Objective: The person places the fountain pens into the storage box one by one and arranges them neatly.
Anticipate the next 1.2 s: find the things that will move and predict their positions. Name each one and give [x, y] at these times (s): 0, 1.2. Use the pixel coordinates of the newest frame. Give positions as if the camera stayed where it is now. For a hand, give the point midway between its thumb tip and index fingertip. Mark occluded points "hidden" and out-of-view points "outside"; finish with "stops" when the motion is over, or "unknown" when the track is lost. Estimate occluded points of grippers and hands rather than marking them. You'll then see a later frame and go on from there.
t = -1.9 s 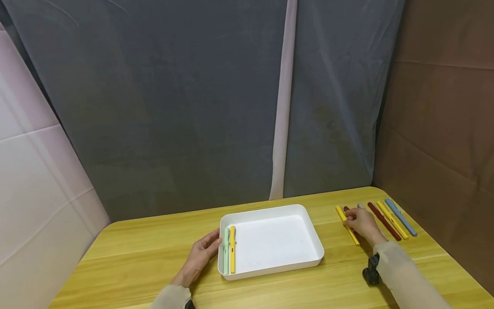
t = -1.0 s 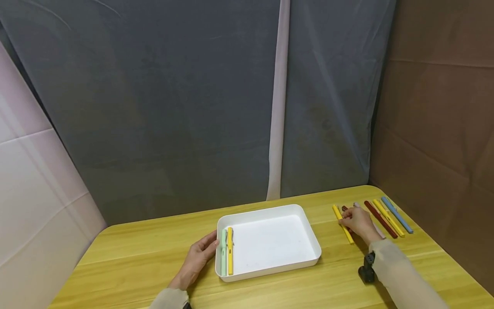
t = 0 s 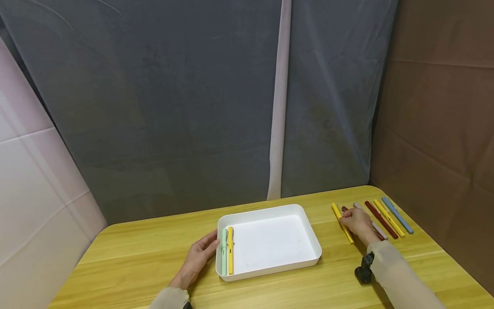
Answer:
yellow fountain pen: [343, 223] [329, 208]
right hand: [330, 219] [319, 205]

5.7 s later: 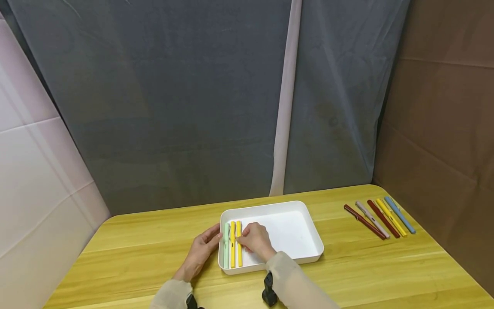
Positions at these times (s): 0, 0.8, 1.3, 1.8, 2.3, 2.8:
right hand: [229, 238] [231, 236] [241, 222] [254, 217] [276, 207] [298, 204]

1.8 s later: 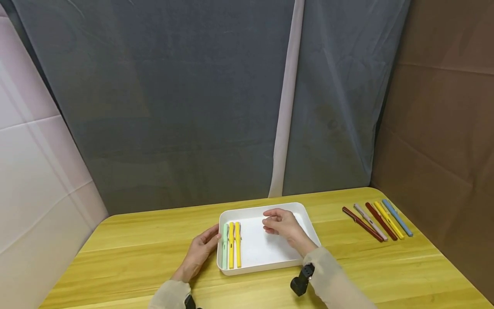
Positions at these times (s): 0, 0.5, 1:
right hand: [253, 217] [275, 208] [297, 205]

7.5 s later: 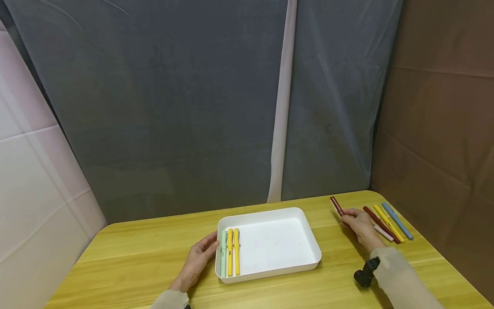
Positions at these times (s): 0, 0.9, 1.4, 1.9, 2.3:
dark red fountain pen: [343, 217] [326, 212] [315, 211] [307, 209] [301, 212]
right hand: [329, 215] [312, 208] [300, 205] [294, 204] [289, 206]

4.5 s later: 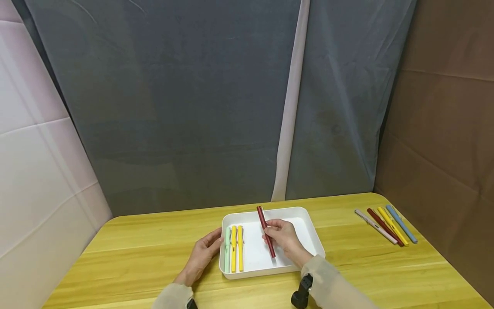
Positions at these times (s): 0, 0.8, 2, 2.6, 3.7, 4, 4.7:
dark red fountain pen: hidden [255, 240] [252, 246] [250, 247] [249, 248] stops

